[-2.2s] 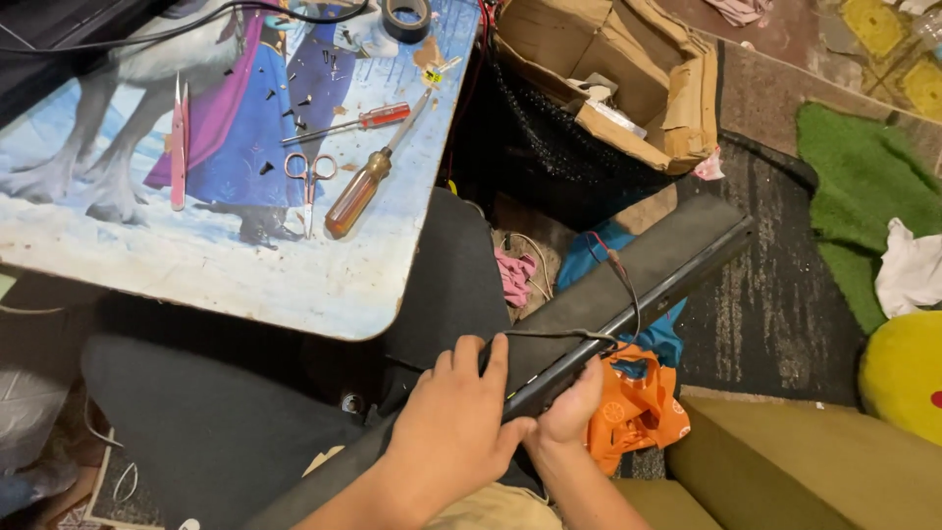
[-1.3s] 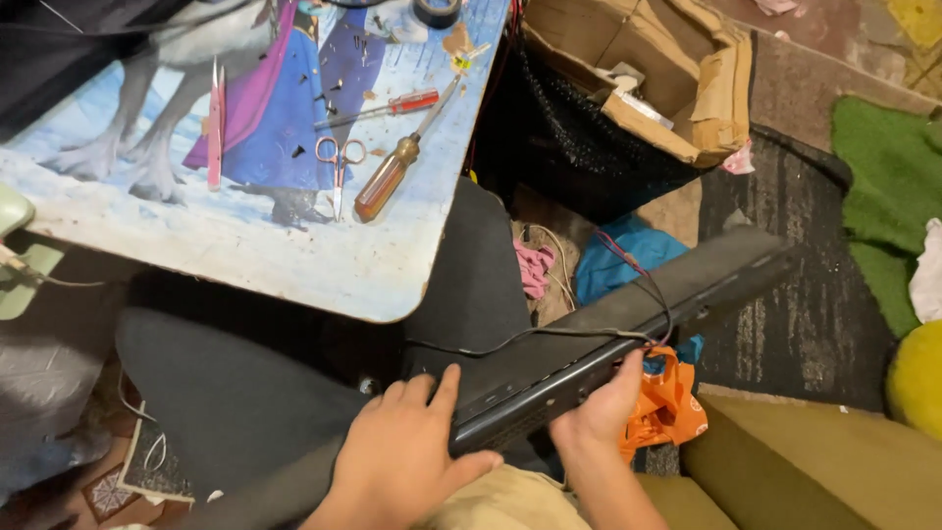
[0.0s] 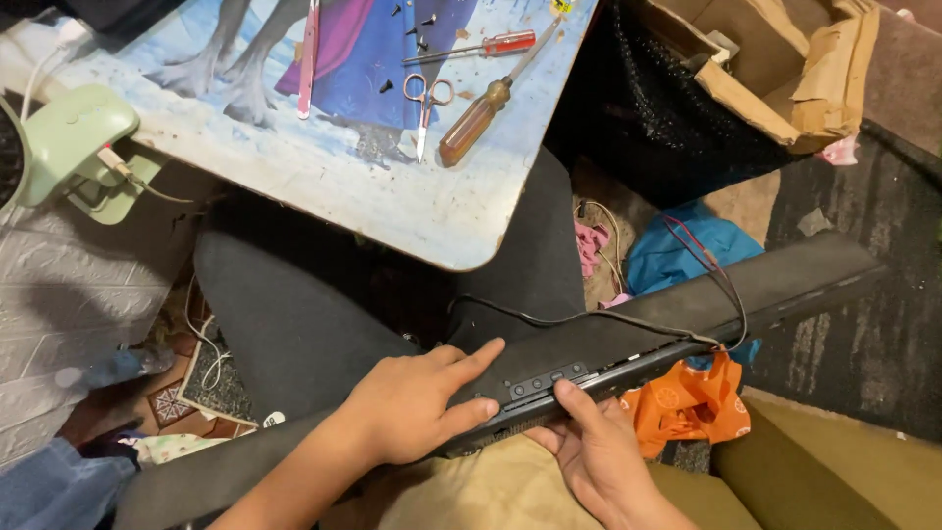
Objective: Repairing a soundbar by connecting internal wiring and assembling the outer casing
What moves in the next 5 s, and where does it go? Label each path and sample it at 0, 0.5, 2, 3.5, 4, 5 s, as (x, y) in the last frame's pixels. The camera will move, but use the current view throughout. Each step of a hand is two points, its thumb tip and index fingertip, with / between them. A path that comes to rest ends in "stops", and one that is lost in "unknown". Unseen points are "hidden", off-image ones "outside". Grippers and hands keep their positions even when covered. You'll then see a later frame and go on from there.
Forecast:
long black soundbar: (508, 386) (509, 385) (468, 349) (470, 370) (494, 345) (477, 331)
left hand: (491, 404)/(499, 340) (488, 403)/(502, 349) (359, 353)/(355, 339) (10, 387)/(104, 356) (25, 352)/(114, 333) (108, 338)/(139, 320)
right hand: (562, 381)/(556, 368) (565, 379)/(561, 372) (523, 370)/(551, 305) (560, 371)/(579, 319) (561, 362)/(553, 288) (559, 360)/(530, 278)

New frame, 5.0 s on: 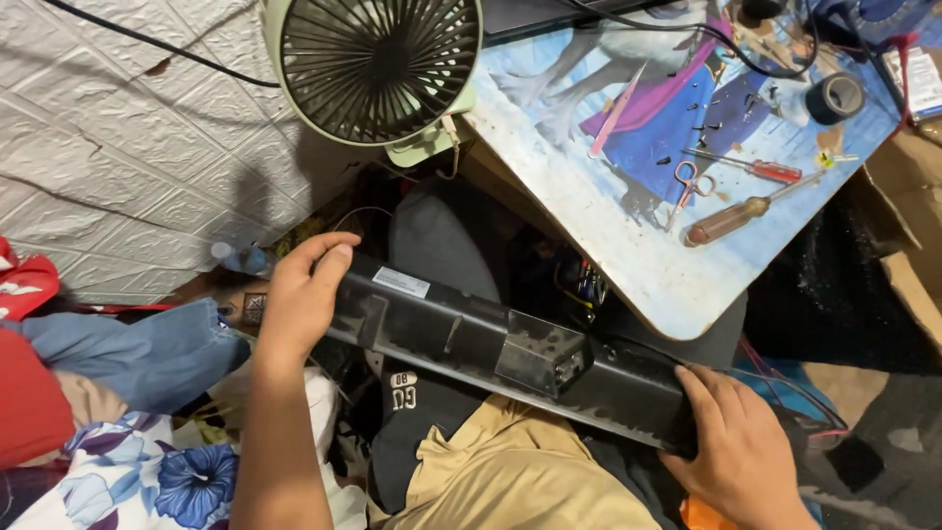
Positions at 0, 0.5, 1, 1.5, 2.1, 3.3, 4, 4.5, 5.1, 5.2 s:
long black soundbar: (633, 390) (627, 386) (631, 397) (619, 422) (613, 404) (667, 465) (680, 466) (709, 486) (632, 454) (641, 459)
left hand: (343, 249)/(362, 245) (523, 394)/(538, 374) (531, 384)/(538, 370) (514, 423)/(514, 395) (611, 476)/(625, 353) (600, 503)/(639, 390) outside/(679, 457) outside/(691, 485) (579, 471)/(602, 396) (576, 461)/(603, 401)
right hand: (664, 450)/(681, 366) (655, 447)/(684, 378) (661, 459)/(673, 366) (646, 479)/(640, 387) (714, 446)/(763, 404) outside/(888, 478) (915, 527)/(865, 459) outside/(934, 464) (890, 527)/(850, 475) outside/(861, 479)

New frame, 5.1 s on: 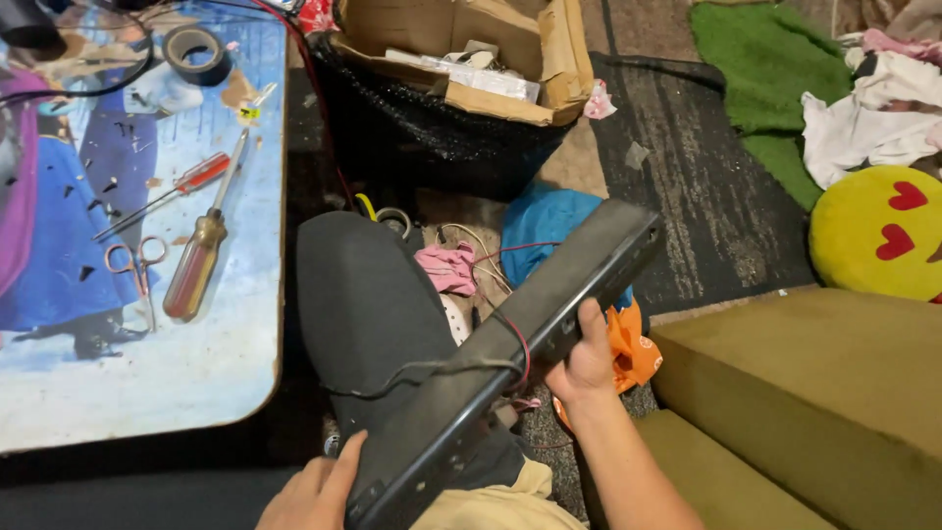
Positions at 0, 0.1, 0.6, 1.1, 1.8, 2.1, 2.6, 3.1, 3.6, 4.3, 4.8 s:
long black soundbar: (405, 456) (407, 458) (439, 461) (521, 414) (544, 421) (587, 433) (547, 420) (532, 420) (518, 404) (642, 380) (617, 381)
left hand: (388, 512)/(362, 426) (379, 507)/(358, 436) (471, 514)/(409, 452) (661, 369)/(597, 294) (700, 360)/(626, 303) (730, 401)/(664, 264) (642, 391)/(571, 269) (654, 396)/(608, 287) (616, 337)/(607, 300) (651, 404)/(631, 386) (559, 413)/(559, 315)
right hand: (588, 303)/(556, 282) (596, 313)/(558, 281) (641, 334)/(561, 293) (790, 318)/(694, 240) (773, 262)/(697, 225) (852, 289)/(773, 211) (823, 253)/(684, 181) (770, 318)/(743, 235) (686, 276)/(649, 248) (742, 421)/(726, 311) (761, 375)/(732, 298)

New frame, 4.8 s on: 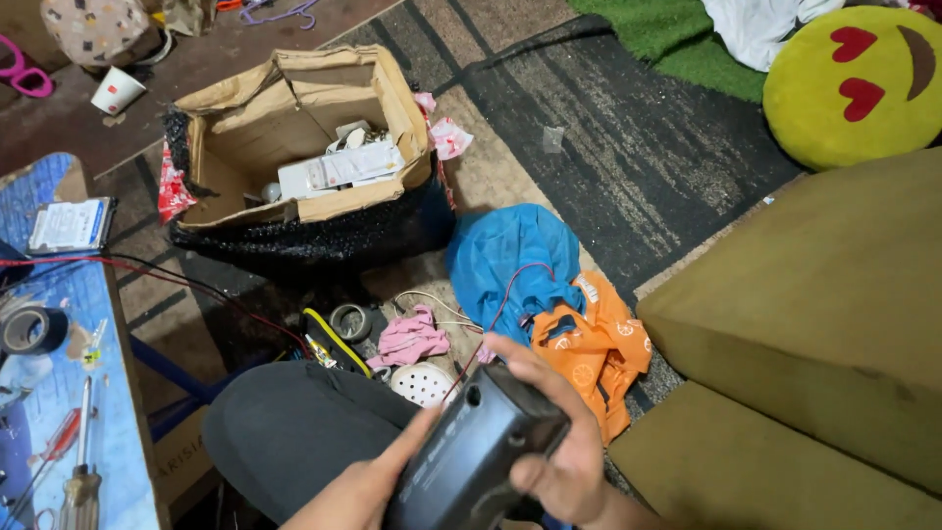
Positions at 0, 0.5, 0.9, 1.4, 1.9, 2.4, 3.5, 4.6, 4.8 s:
long black soundbar: (449, 486) outside outside outside outside outside outside outside outside
left hand: (437, 520)/(435, 399) (440, 453)/(433, 422) outside outside outside outside outside/(336, 522) outside outside
right hand: (519, 468)/(508, 368) (498, 352)/(494, 337) (489, 316)/(479, 319) (471, 323)/(468, 323) (432, 467)/(461, 342) (417, 486)/(473, 341) (381, 503)/(380, 506) outside outside

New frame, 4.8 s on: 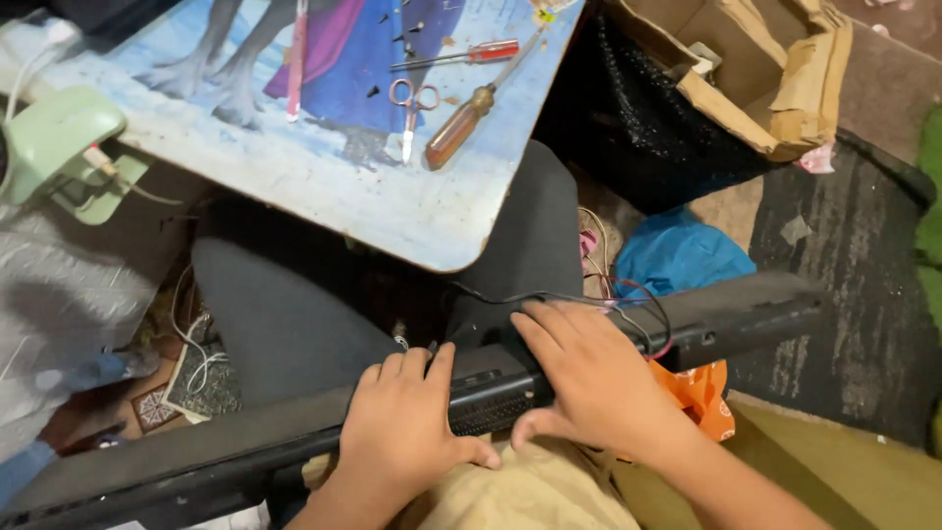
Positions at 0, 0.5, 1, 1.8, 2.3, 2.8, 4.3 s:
long black soundbar: (478, 390) (475, 396) (453, 400) (444, 398) (463, 391) (460, 387) (475, 391)
left hand: (504, 460)/(445, 346) (514, 454)/(442, 357) (423, 456)/(373, 381) (444, 439)/(385, 393) (443, 420)/(442, 362) (456, 424)/(429, 384) (56, 357)/(115, 351)
right hand: (504, 450)/(520, 317) (491, 465)/(503, 343) (491, 433)/(497, 337) (477, 420)/(473, 351) (486, 413)/(479, 346) (473, 406)/(484, 352) (485, 423)/(496, 338)

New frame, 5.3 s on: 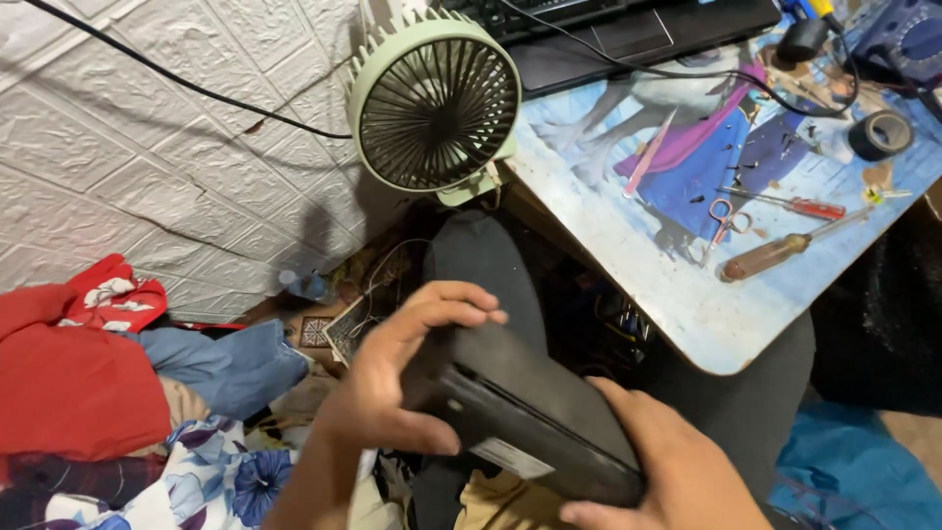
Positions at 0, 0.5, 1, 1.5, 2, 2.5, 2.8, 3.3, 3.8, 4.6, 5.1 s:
long black soundbar: (589, 449) (736, 515) outside outside (831, 511) (849, 523) (901, 487) outside outside (930, 494) (937, 500)
left hand: (453, 449)/(482, 323) (718, 507)/(703, 388) outside/(869, 344) (729, 391)/(846, 303) (808, 371)/(940, 371) (820, 400)/(938, 372) (622, 426)/(704, 305) outside outside outside outside
right hand: (562, 500)/(584, 372) outside/(677, 410) outside/(767, 451) outside/(889, 436) (893, 528)/(799, 361) outside/(823, 366) (921, 489)/(858, 341) outside/(912, 316) outside/(936, 317) outside outside

